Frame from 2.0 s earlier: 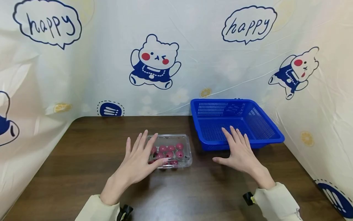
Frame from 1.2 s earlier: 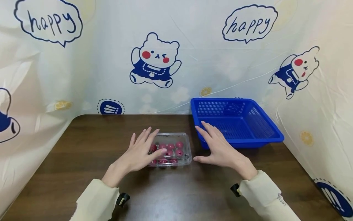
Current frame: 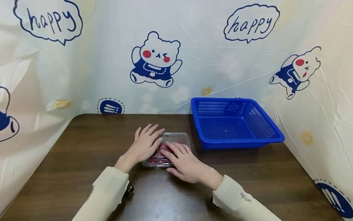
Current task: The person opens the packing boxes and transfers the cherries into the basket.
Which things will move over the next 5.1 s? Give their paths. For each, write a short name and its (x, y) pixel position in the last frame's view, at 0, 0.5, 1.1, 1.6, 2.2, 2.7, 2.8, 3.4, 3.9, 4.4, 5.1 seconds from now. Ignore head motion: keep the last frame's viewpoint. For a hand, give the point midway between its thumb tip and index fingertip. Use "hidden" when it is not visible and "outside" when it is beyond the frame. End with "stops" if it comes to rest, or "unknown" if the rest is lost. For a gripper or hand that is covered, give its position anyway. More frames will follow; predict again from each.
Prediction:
left hand: (158, 135) (158, 137) (157, 138) (155, 139) (153, 143) (153, 146) (153, 147) (154, 149) (154, 150) (157, 156) (159, 157)
right hand: (159, 160) (159, 160) (158, 161) (158, 161) (159, 160) (161, 159) (162, 159) (164, 158) (165, 159) (169, 153) (168, 152)

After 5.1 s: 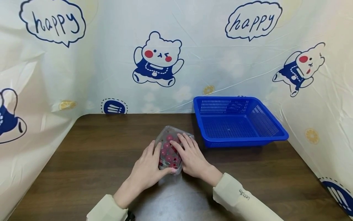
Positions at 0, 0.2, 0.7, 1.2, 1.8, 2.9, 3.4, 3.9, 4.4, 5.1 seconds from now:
left hand: (162, 156) (163, 157) (164, 157) (166, 157) (171, 158) (171, 157) unknown
right hand: (171, 151) (171, 151) (171, 153) (177, 151) (176, 151) (177, 152) (180, 152) (180, 154) (183, 150) (185, 153)

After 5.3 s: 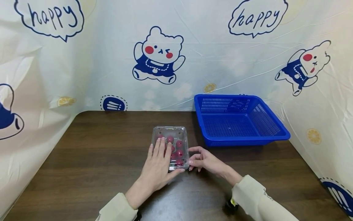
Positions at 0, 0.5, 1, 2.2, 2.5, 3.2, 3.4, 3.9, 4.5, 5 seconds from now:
left hand: (171, 157) (172, 156) (173, 156) (174, 155) (174, 156) (172, 152) (171, 151) (171, 149) (169, 146) (169, 145)

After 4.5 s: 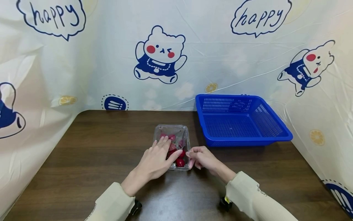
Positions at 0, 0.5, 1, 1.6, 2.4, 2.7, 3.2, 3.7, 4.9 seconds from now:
left hand: (170, 146) (170, 145) (171, 145) (164, 142) (167, 144) (166, 144) (161, 143) (153, 142) (142, 134)

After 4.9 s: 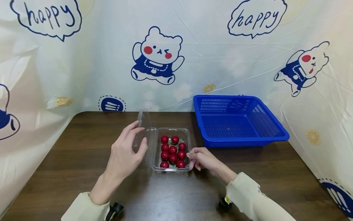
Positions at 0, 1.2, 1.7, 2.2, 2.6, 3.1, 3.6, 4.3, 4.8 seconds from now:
clear plastic clamshell box of cherries: (167, 148) (161, 149) stops
left hand: (139, 135) (123, 147) (125, 150) (125, 151) (126, 153) (127, 150) (136, 145) (146, 142) (150, 143)

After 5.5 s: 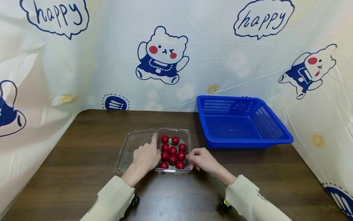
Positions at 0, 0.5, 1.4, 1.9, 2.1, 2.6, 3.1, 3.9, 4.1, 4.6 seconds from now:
left hand: (151, 141) (149, 144) (149, 150) stops
right hand: (183, 161) (183, 160) (184, 152) (181, 148) (177, 142) (170, 143) (167, 152) (165, 154) stops

